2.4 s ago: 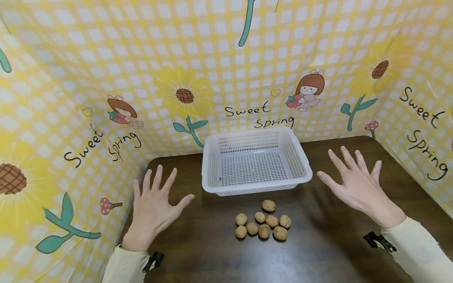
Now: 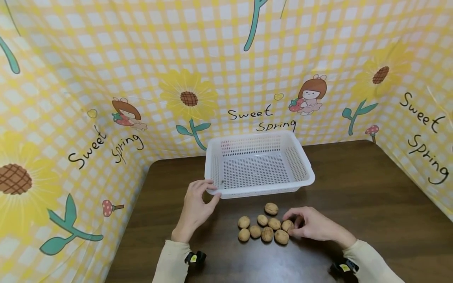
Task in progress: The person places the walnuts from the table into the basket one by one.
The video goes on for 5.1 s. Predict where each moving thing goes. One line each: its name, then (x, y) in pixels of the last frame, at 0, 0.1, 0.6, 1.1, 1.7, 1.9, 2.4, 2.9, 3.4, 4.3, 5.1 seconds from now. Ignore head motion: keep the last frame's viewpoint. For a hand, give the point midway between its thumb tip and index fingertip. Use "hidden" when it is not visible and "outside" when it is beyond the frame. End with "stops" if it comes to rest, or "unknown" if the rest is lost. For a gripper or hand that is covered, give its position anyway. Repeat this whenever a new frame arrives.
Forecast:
walnut: (287, 226) (288, 225) (286, 185) (265, 150) (261, 155) (258, 156) (258, 164) stops
right hand: (277, 225) (277, 224) (276, 186) (255, 151) (253, 155) (250, 156) (250, 165) (248, 152) (242, 168) (259, 207) (262, 205)

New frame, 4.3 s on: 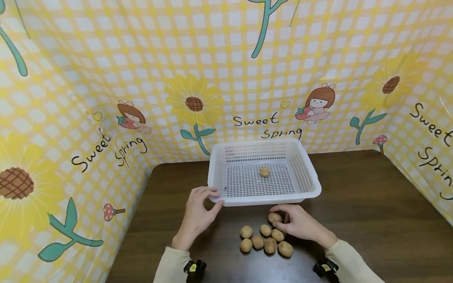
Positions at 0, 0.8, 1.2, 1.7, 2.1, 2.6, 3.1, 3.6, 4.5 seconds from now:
walnut: (275, 219) (276, 216) (278, 215) (271, 183) (266, 153) (272, 148) (273, 164) (275, 169) (275, 169)
right hand: (263, 216) (266, 214) (268, 214) (262, 182) (258, 151) (263, 146) (264, 163) (264, 157) (252, 220)

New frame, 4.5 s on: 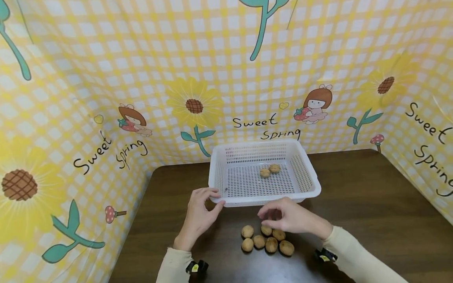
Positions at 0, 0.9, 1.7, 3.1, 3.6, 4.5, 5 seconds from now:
walnut: (266, 230) (266, 231) (264, 209) (256, 172) stops
right hand: (253, 219) (256, 229) (256, 208) (248, 170) (236, 159) (267, 224) (268, 228)

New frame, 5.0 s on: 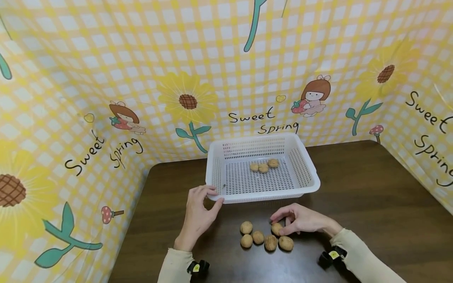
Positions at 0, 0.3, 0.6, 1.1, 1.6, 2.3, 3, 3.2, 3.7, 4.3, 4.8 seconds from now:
walnut: (277, 229) (277, 226) (276, 222) (264, 173) (253, 142) (263, 156) (261, 159) stops
right hand: (267, 224) (267, 223) (267, 220) (255, 173) (244, 140) (253, 154) (252, 158) (251, 159) (245, 151) (233, 208) (237, 221)

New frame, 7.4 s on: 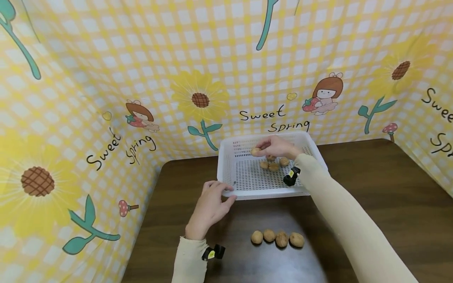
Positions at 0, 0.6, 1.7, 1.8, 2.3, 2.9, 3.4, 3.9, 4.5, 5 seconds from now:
walnut: (269, 236) (269, 236) (269, 236) (269, 236) (269, 236) (270, 234) (270, 229) (274, 179) (267, 138) (269, 150)
right hand: (247, 151) (249, 157) (244, 191) (247, 207) (260, 227) (259, 234) (260, 229) (265, 180) (257, 139) (259, 150)

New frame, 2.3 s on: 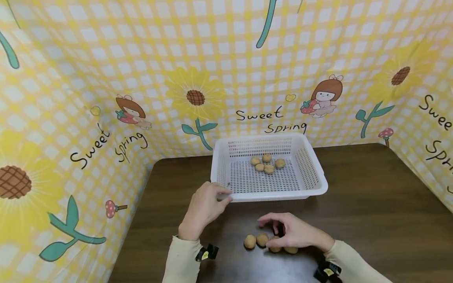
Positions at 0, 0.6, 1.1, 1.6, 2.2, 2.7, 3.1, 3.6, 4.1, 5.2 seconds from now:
walnut: (262, 240) (264, 239) (264, 234) (271, 183) (264, 139) (265, 151) (267, 161) stops
right hand: (254, 231) (253, 238) (254, 233) (261, 183) (253, 140) (255, 151) (257, 160) (256, 160) (259, 168) (265, 239)

